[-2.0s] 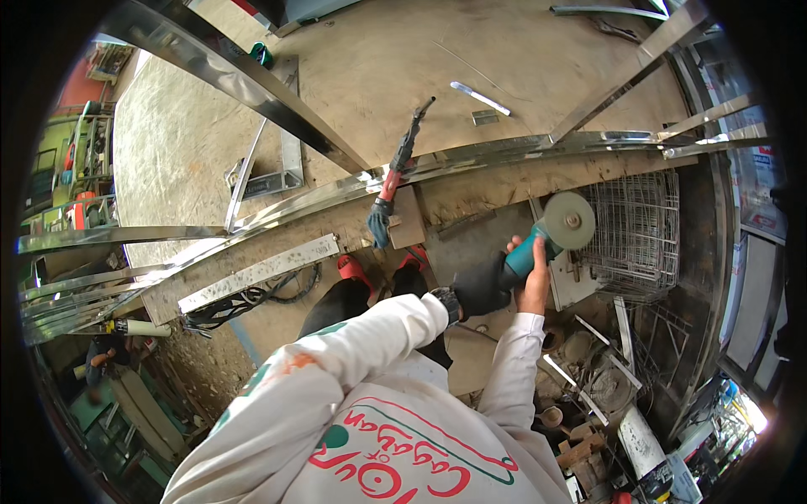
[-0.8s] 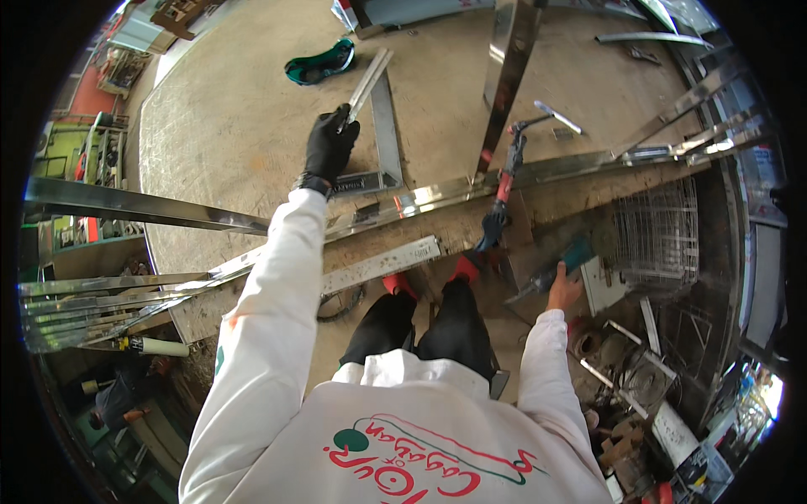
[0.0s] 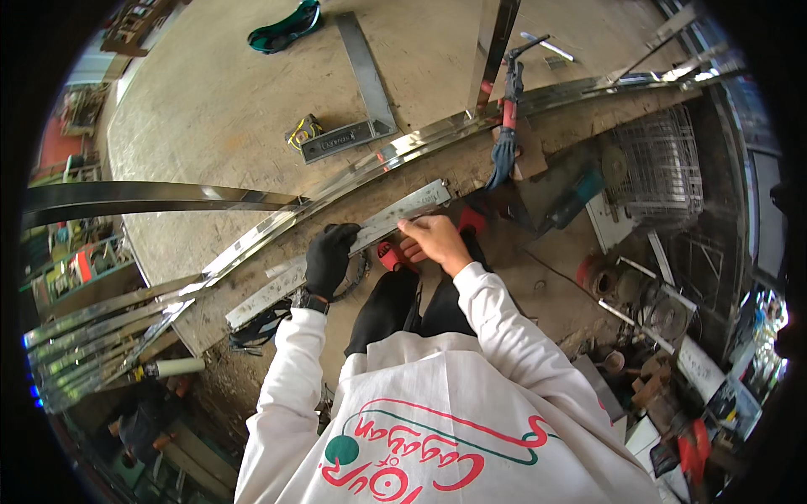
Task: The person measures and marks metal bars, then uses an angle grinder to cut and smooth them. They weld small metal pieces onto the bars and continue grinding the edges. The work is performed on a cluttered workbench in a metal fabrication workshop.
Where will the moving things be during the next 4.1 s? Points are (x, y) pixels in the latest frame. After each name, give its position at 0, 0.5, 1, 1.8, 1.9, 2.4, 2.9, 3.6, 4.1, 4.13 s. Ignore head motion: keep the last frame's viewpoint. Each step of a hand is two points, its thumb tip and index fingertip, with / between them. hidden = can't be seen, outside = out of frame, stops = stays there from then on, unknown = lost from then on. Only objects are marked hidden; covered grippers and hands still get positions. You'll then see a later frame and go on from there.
thin flat steel strips: (376, 234) (353, 241) (345, 241) (345, 244) (355, 234) stops
yellow and black tape measure: (304, 131) (304, 131) (298, 121) (336, 278) (331, 280) (349, 279) (346, 278) (316, 271) (338, 263) (338, 263)
left hand: (351, 238)/(355, 228) (354, 242)/(352, 233) (331, 256)/(317, 236) (319, 270)/(333, 257) (316, 272)/(330, 257) (368, 307)/(355, 260) (355, 297)/(357, 256) (326, 278)/(323, 251) (345, 267)/(336, 243) (344, 267)/(335, 243)
right hand: (403, 221)/(405, 233) (406, 159)/(411, 150) (286, 141)/(304, 97) (394, 228)/(386, 221) (393, 230)/(385, 223) (357, 298)/(358, 261) (380, 270)/(387, 264) (439, 219)/(446, 213) (420, 200)/(424, 193) (421, 201)/(424, 193)

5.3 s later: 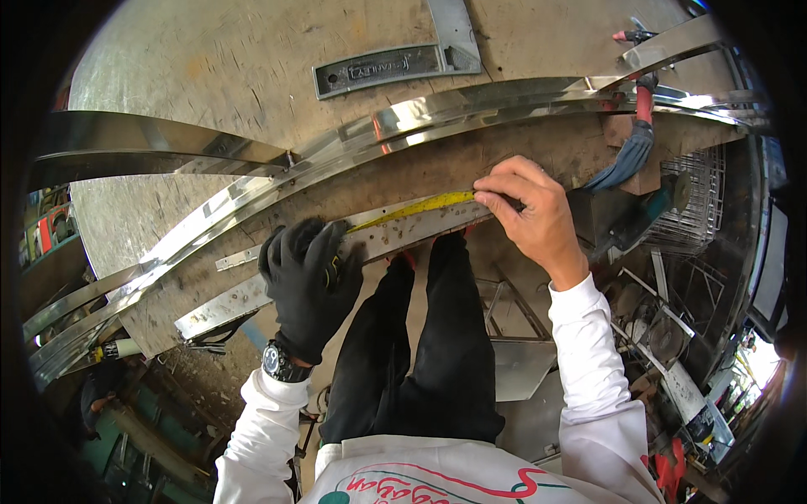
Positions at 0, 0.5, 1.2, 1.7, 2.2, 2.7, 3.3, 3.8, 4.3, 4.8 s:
yellow and black tape measure: (330, 267) (295, 268) (290, 274) (286, 274) (286, 274) (286, 271) (284, 272) (286, 271) (284, 270) hidden
white marker pen: hidden hidden (679, 24) (704, 75) (718, 120) (725, 156) (508, 223) (505, 224) (512, 221) (524, 210)
left hand: (346, 257)/(339, 223) (380, 219)/(379, 211) (375, 226)/(372, 217) (372, 228)/(371, 213) (375, 229)/(371, 213) (376, 224)/(374, 208) (376, 222)/(375, 208) (376, 223)/(375, 208) (376, 220)/(374, 207) (375, 266)/(366, 231)
right hand: (484, 197)/(485, 186) (483, 198)/(485, 185) (723, 117)/(715, 108) (653, 33)/(655, 32) (662, 39)/(666, 31) (729, 148)/(719, 119) (465, 221)/(466, 210) (460, 217)/(462, 207) (469, 218)/(471, 207) (497, 193)/(500, 184)

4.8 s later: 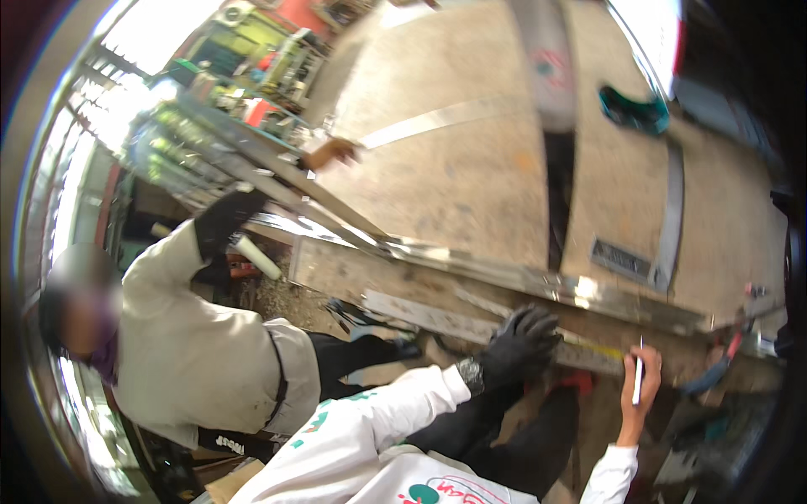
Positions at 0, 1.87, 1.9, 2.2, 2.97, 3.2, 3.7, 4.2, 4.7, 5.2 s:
white marker pen: (638, 375) (758, 311) (761, 315) (756, 307) hidden (729, 401) (765, 360) (738, 272) (743, 319) (728, 274)
left hand: (548, 360)/(559, 337) (699, 263)/(683, 227) (700, 259)/(680, 228) (620, 358)/(612, 329) (683, 384)/(688, 341) (700, 380)/(708, 342) (645, 281)/(663, 280) (672, 263)/(680, 262) (693, 301)/(681, 306) (668, 267)/(671, 289)
right hand: (631, 359)/(635, 354) (757, 311)/(768, 300) (757, 309)/(768, 298) (750, 304)/(762, 292) unknown

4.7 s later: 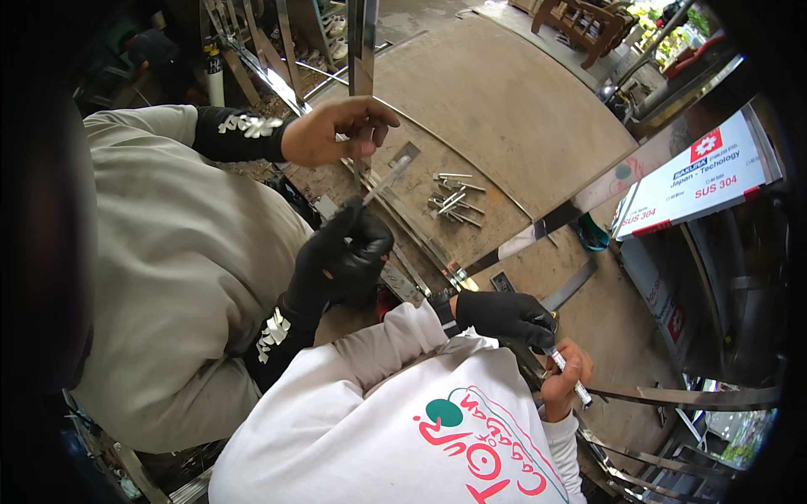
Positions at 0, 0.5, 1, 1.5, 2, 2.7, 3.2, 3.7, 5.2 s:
white marker pen: (570, 375) (573, 350) (578, 356) (580, 358) (583, 355) (584, 353) (586, 345) (573, 342) (593, 249)
steel hook with small plate: (390, 176) (390, 176) (390, 176) (390, 176) (390, 176) (390, 176) (390, 176) (482, 220) (520, 190)
left hand: (548, 343)/(539, 344) (544, 320)/(538, 332) (549, 331)/(544, 340) (550, 334)/(540, 339) (551, 332)/(543, 335) (554, 334)/(546, 335) (544, 280)/(550, 269) (480, 248)/(483, 239) (509, 244)/(505, 240)
right hand: (571, 353)/(557, 369) (578, 324)/(548, 339) (577, 327)/(552, 346) (577, 330)/(552, 348) (580, 328)/(551, 337) (583, 326)/(554, 339) (600, 329)/(560, 340) (574, 320)/(557, 309) (542, 197)/(549, 186)

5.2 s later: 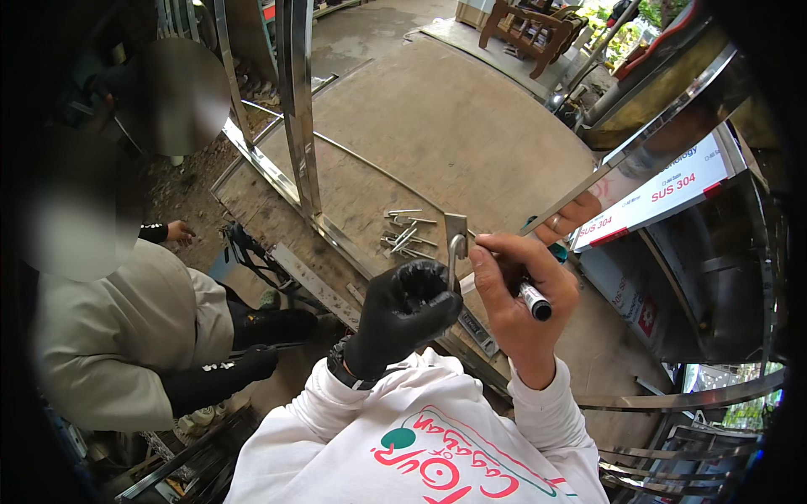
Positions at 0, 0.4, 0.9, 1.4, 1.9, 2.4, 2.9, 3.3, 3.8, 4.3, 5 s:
white marker pen: (532, 297) (590, 318) (633, 340) (614, 362) (603, 374) (576, 376) (559, 366) (555, 368) (544, 420) (498, 422) (512, 349)
steel hook with small plate: (455, 246) (496, 275) (528, 268) (528, 295) (400, 218) hidden hidden hidden hidden hidden hidden
left hand: (451, 296)/(446, 292) (492, 313)/(488, 303) (516, 302)/(514, 292) (519, 315)/(514, 309) (401, 232)/(405, 239) (433, 277)/(428, 277) (438, 243)/(439, 241) (437, 240)/(434, 238) (420, 256)/(421, 254) (412, 254)/(410, 246) (399, 352)/(408, 344)
right hand: (477, 251)/(483, 240) (549, 286)/(546, 284) (606, 314)/(616, 298) (652, 286)/(636, 289) (586, 350)/(576, 354) (556, 357)/(549, 360) (538, 349)/(534, 353) (538, 350)/(533, 355) (527, 407)/(519, 403) (489, 414)/(484, 413) (490, 408)/(482, 410)

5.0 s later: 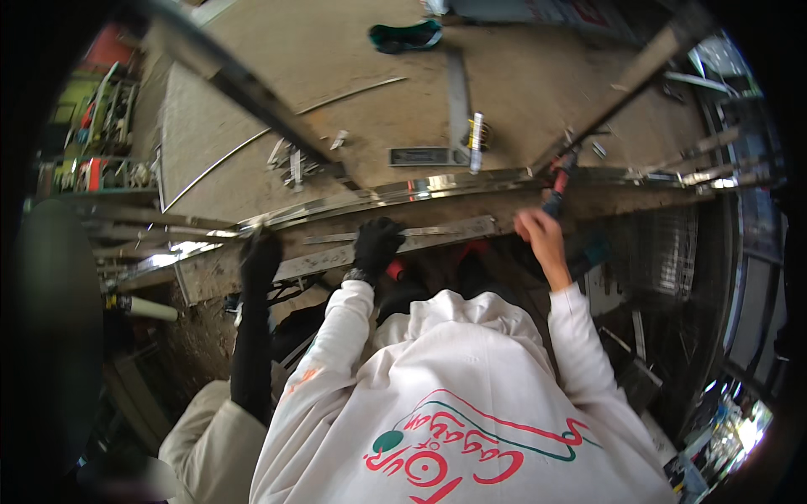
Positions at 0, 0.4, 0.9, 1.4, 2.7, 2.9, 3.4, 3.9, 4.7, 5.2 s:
white marker pen: (475, 142) (496, 158) stops
left hand: (403, 239)/(403, 226) (417, 232)/(411, 225) (407, 231)/(391, 211) (406, 231)/(388, 211) (405, 232)/(388, 214) (402, 234)/(384, 217) (404, 231)/(388, 213) (399, 233)/(382, 215) (400, 235)/(389, 218) (402, 236)/(401, 222)
right hand: (522, 214)/(517, 222) (514, 297)/(511, 299) (529, 295)/(529, 293) (527, 278)/(528, 278) (530, 289)/(530, 289) (523, 285)/(523, 285) (525, 276)/(526, 275) (533, 289)/(532, 287) (526, 284)/(527, 282) (492, 291)/(494, 290)

